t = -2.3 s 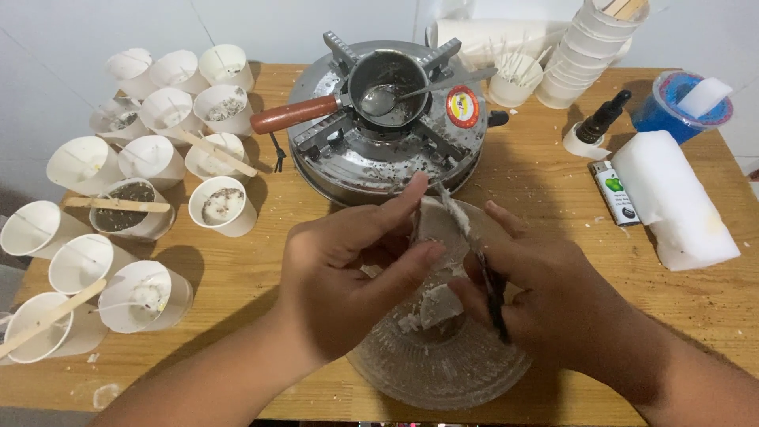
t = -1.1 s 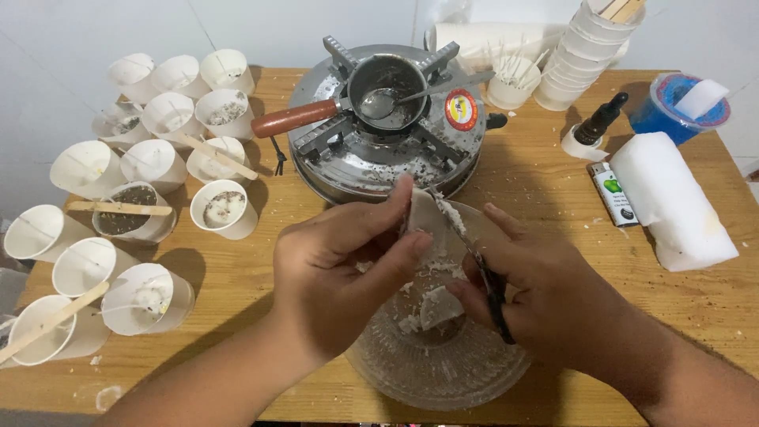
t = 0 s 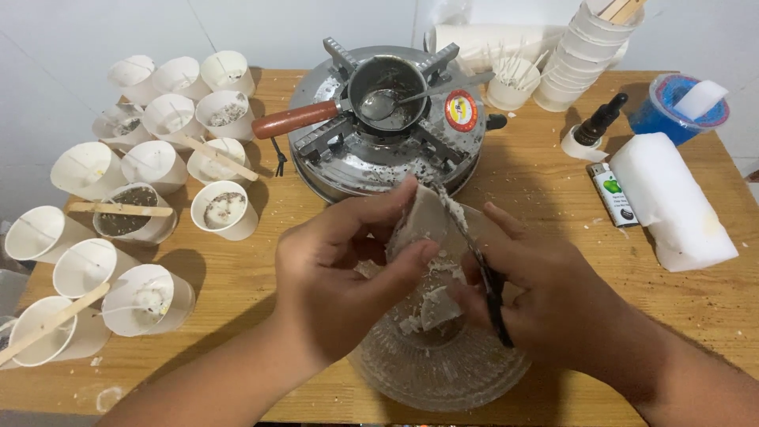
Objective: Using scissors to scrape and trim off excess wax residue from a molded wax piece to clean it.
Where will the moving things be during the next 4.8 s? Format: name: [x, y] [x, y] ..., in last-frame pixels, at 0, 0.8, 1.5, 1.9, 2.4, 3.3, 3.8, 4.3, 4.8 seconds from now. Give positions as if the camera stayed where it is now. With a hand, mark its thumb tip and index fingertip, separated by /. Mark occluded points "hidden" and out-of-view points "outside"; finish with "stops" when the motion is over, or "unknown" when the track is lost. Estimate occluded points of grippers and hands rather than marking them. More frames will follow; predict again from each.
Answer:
grayish-white molded wax piece: [421, 225] [421, 229] [421, 239] stops
left hand: [428, 251]/[407, 190] [428, 254]/[412, 205] [432, 258]/[426, 212] [431, 255]/[421, 210] [431, 254]/[425, 210] [430, 256]/[428, 213] [432, 258]/[426, 211] [429, 251]/[420, 206] [431, 253]/[426, 211]
right hand: [454, 287]/[477, 282] [458, 287]/[482, 287] [448, 297]/[463, 274] [456, 283]/[478, 284] [448, 299]/[478, 292] [450, 301]/[476, 291] [451, 295]/[479, 290] [457, 282]/[473, 271] [457, 282]/[475, 275]

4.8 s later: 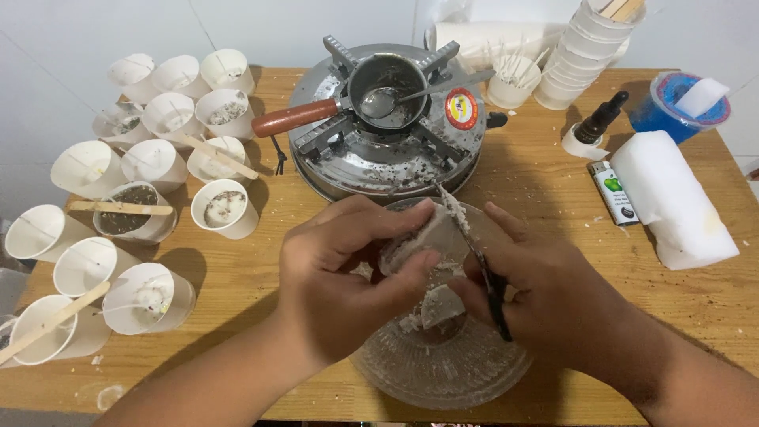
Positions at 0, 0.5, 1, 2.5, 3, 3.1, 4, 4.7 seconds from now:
grayish-white molded wax piece: [419, 238] [420, 238] [422, 239] [425, 249] [428, 251] [428, 251] [429, 256] [422, 259]
left hand: [431, 251]/[426, 209] [433, 253]/[425, 206] [439, 258]/[423, 206] [447, 269]/[422, 210] [449, 272]/[421, 215] [450, 272]/[422, 214] [452, 277]/[424, 219] [456, 278]/[425, 235]
right hand: [456, 279]/[475, 272] [453, 282]/[447, 218] [454, 287]/[462, 259] [446, 288]/[472, 274] [451, 283]/[499, 293] [452, 284]/[495, 284] [450, 284]/[499, 290] [452, 291]/[493, 293]

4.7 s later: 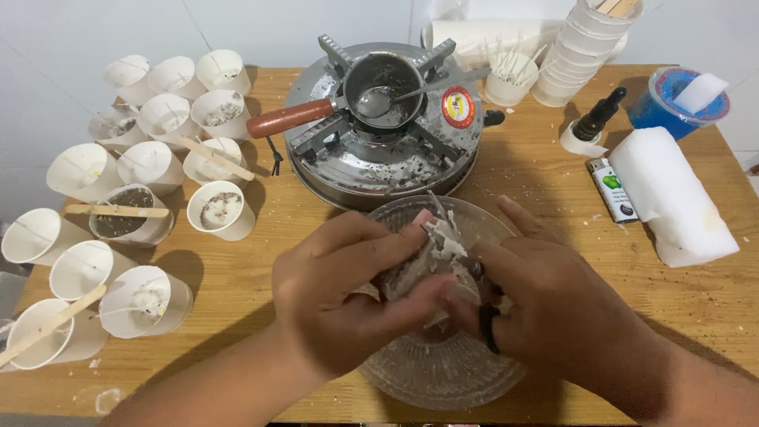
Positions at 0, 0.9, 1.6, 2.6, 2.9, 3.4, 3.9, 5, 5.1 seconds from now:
grayish-white molded wax piece: [417, 260] [411, 237] [413, 247] stops
left hand: [452, 279]/[420, 236] [426, 247]/[409, 201] [432, 251]/[414, 218] [426, 246]/[414, 208] [429, 248]/[418, 214] [430, 247]/[418, 210] [434, 249]/[416, 211] [423, 246]/[407, 207] [418, 247]/[408, 215]
right hand: [449, 291]/[490, 293] [442, 297]/[477, 275] [446, 292]/[481, 285] [446, 291]/[468, 266] [441, 293]/[463, 267] [442, 298]/[478, 288] [446, 297]/[473, 278] [443, 301]/[468, 284] [441, 304]/[469, 287]

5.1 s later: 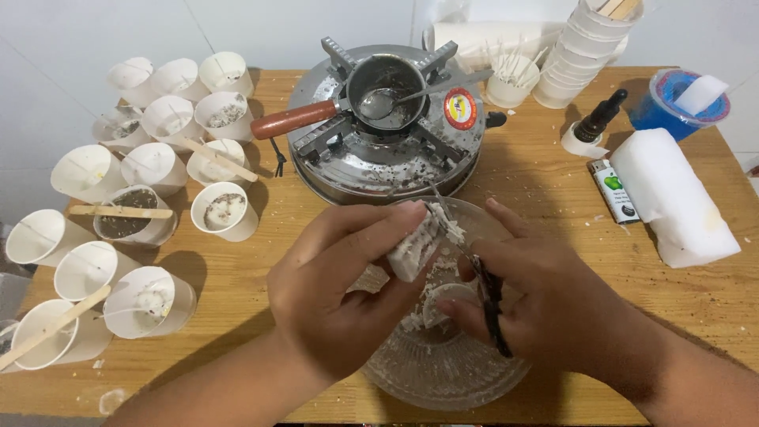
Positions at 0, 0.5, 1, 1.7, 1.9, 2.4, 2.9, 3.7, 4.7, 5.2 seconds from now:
left hand: [422, 247]/[413, 215] [408, 253]/[410, 233] [424, 262]/[415, 243] [424, 257]/[418, 246] [427, 258]/[413, 242] [430, 252]/[407, 234] [435, 262]/[401, 234] [434, 267]/[404, 235] [440, 272]/[421, 224] [432, 262]/[424, 225]
right hand: [444, 304]/[472, 287] [445, 299]/[481, 291] [447, 300]/[476, 290] [448, 310]/[469, 295] [450, 301]/[470, 292] [447, 309]/[473, 295] [444, 316]/[469, 297] [449, 318]/[470, 291] [449, 319]/[474, 300] [446, 331]/[468, 297]

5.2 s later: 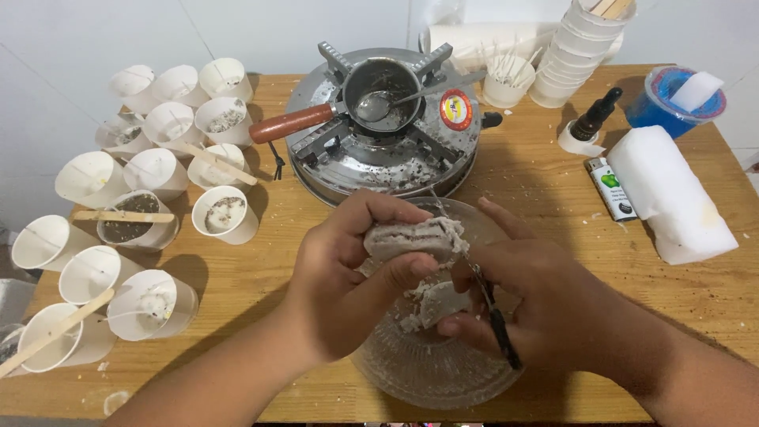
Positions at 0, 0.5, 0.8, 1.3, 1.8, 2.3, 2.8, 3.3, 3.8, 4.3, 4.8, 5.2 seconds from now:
grayish-white molded wax piece: [410, 241] [412, 242] [407, 239] [408, 241] [404, 227] [405, 214] [412, 220] [415, 223] [417, 229] [418, 228] [426, 235] [434, 244]
left hand: [427, 261]/[420, 225] [420, 255]/[422, 226] [412, 246]/[418, 226] [413, 254]/[422, 225] [417, 251]/[413, 195] [402, 232]/[370, 199] [411, 244]/[389, 194] [418, 251]/[393, 200] [421, 255]/[393, 204] [422, 253]/[397, 203] [428, 260]/[410, 205] [434, 269]/[402, 236]
right hand: [444, 330]/[465, 296] [443, 335]/[467, 300] [441, 326]/[471, 301] [442, 322]/[469, 300] [445, 327]/[465, 293] [442, 318]/[461, 288] [443, 331]/[464, 295] [443, 333]/[468, 297] [442, 332]/[469, 298] [443, 325]/[475, 303] [443, 327]/[479, 305] [447, 335]/[448, 288]

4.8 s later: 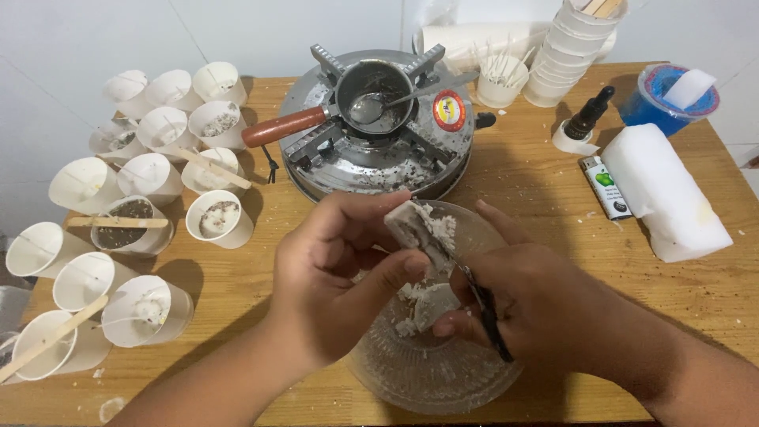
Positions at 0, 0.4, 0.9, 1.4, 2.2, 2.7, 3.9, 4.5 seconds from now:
grayish-white molded wax piece: [419, 237] [427, 246] [429, 244] [438, 255] [434, 258] [431, 255] [430, 254] [423, 241]
left hand: [421, 262]/[402, 208] [427, 272]/[395, 238] [427, 268]/[404, 232] [435, 282]/[424, 236] [432, 279]/[421, 231] [432, 279]/[417, 226] [430, 275]/[417, 221] [425, 262]/[408, 215]
right hand: [438, 329]/[474, 306] [443, 337]/[443, 289] [443, 345]/[439, 285] [440, 334]/[435, 276] [451, 346]/[446, 273] [441, 338]/[440, 281] [442, 334]/[451, 280] [438, 323]/[437, 257]

